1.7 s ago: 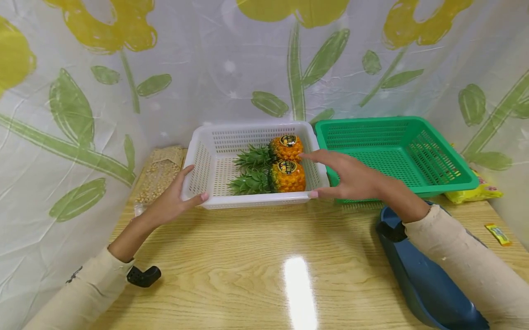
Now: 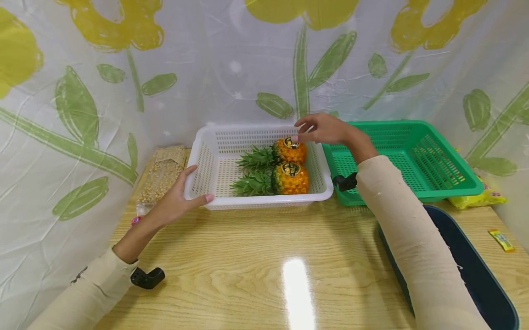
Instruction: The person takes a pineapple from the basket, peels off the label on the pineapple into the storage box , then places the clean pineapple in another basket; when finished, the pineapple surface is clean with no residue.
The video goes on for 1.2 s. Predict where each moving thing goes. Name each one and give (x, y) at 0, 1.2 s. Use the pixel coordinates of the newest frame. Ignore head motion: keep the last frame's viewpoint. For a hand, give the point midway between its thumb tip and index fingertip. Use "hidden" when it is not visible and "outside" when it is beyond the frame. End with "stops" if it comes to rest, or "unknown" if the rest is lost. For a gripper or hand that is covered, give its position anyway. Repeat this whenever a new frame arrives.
right hand: (287, 133) (278, 140)

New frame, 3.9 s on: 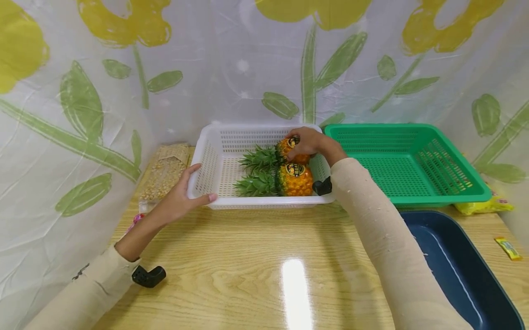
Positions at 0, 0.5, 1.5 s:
round black and gold label: (293, 142) (294, 140) (301, 131)
right hand: (280, 148) (281, 146) (284, 136)

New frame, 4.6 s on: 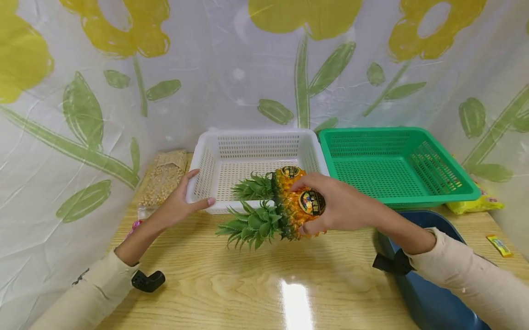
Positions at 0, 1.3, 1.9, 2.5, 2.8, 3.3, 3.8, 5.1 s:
small orange pineapple with green crown: (289, 214) (284, 239) stops
round black and gold label: (312, 203) (302, 231) stops
left hand: (200, 182) (200, 182) (199, 181) (204, 177) (217, 185) (249, 219) (261, 233) (264, 242)
right hand: (288, 209) (283, 235) stops

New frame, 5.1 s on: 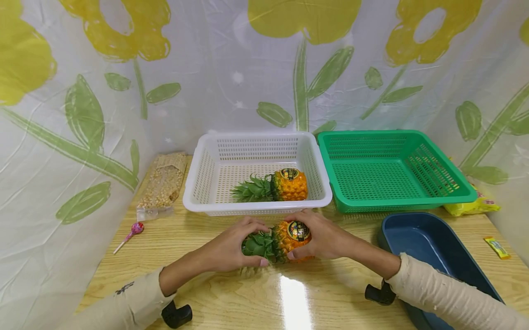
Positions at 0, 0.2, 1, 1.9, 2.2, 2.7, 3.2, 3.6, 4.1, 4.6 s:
right hand: (279, 235) (279, 235) (286, 230) (296, 229) (295, 228) stops

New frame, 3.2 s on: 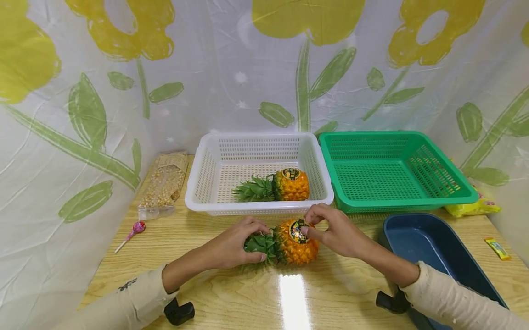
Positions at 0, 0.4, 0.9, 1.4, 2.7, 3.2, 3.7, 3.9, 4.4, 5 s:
round black and gold label: (300, 231) (299, 231) (298, 230) (299, 228) (324, 223) (339, 223) (361, 224) (371, 223) (394, 228) (400, 234)
right hand: (297, 227) (296, 227) (297, 226) (297, 225) (319, 221) (333, 221) (355, 218) (366, 217) (389, 220) (395, 228)

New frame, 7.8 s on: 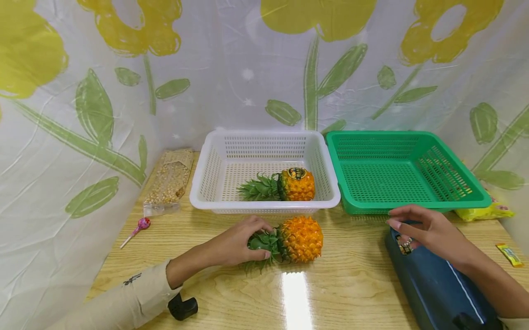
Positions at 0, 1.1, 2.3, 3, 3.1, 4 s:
right hand: (383, 215) (331, 224) (302, 227) (291, 228) (290, 229) (286, 232)

